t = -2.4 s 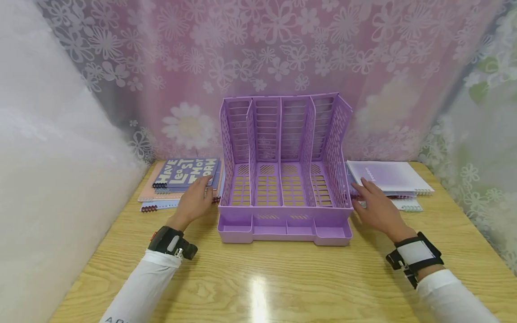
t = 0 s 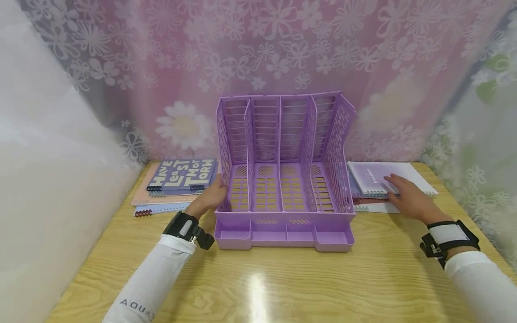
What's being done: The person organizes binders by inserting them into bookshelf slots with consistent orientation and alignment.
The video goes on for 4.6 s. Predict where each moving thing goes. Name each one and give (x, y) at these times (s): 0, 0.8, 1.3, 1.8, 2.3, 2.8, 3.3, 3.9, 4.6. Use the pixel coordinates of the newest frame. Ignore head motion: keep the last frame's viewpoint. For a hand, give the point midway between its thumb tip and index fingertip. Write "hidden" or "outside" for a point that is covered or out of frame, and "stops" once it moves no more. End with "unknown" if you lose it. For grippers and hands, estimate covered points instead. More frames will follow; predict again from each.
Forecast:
pale lavender spiral notebook: (380, 177) (377, 177) (377, 174) (376, 174) (375, 173) (384, 162) (409, 151) (414, 131) (360, 126)
right hand: (387, 186) (389, 190) (387, 190) (391, 190) (389, 190) (403, 177) (428, 164) (426, 159) (369, 155)

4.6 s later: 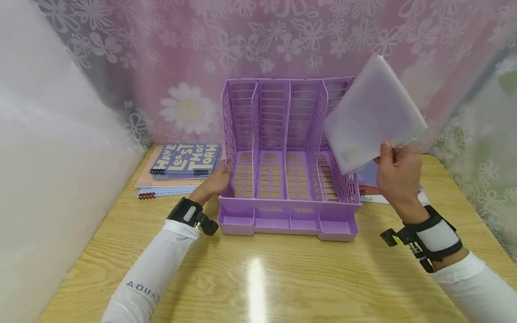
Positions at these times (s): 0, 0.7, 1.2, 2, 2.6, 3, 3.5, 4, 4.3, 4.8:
pale lavender spiral notebook: (374, 115) (348, 125) (325, 145) stops
dark blue lettered spiral notebook: (370, 174) (370, 174) (370, 174) (370, 174) (370, 174) (370, 174) (370, 174) (386, 161) stops
right hand: (382, 147) (361, 145) (324, 165) (336, 160) (363, 156) (380, 163) (377, 179) stops

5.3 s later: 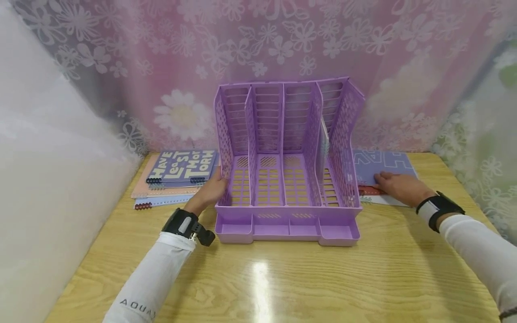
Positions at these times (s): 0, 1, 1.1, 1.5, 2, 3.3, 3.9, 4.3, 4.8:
dark blue lettered spiral notebook: (384, 167) (383, 165) (383, 163) (380, 157) (391, 149) (418, 115) (370, 111) (352, 112) (337, 121)
right hand: (384, 182) (383, 182) (384, 181) (394, 169) (412, 160) (426, 155) (378, 143) (362, 145) (344, 142)

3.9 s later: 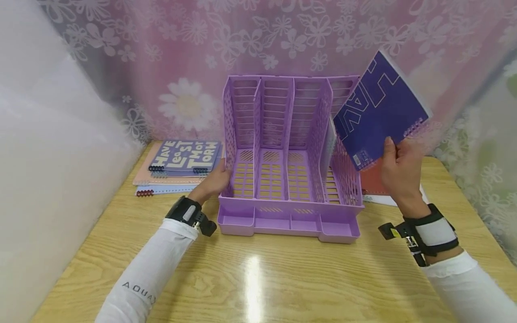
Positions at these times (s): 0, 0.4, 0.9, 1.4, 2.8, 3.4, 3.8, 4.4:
dark blue lettered spiral notebook: (380, 110) (362, 111) (345, 119) (335, 143) stops
red spiral notebook: (375, 179) (375, 179) (375, 179) (375, 179) (375, 179) (375, 179) (400, 174) (404, 176)
right hand: (386, 143) (370, 144) (351, 141) (333, 170) (385, 160) (382, 180) (380, 185) (379, 187)

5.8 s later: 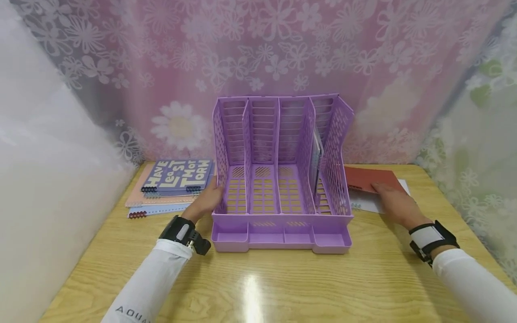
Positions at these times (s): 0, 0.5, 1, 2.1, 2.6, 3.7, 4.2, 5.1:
red spiral notebook: (372, 181) (382, 164) (391, 177) (346, 189) (333, 152) (295, 142) (282, 173) (282, 173)
right hand: (380, 191) (412, 177) (426, 186) (377, 199) (344, 178) (300, 157) (290, 176) (341, 178)

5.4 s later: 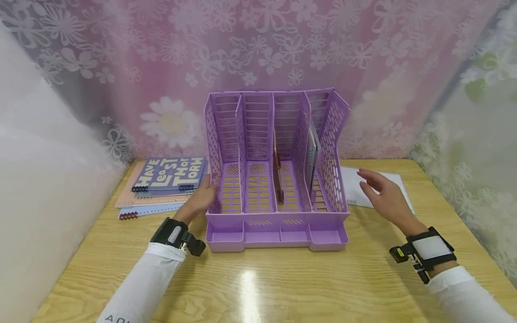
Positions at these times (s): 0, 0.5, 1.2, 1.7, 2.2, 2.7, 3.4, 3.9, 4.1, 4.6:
right hand: (361, 178) (374, 199) (373, 201) (372, 202) (369, 202) stops

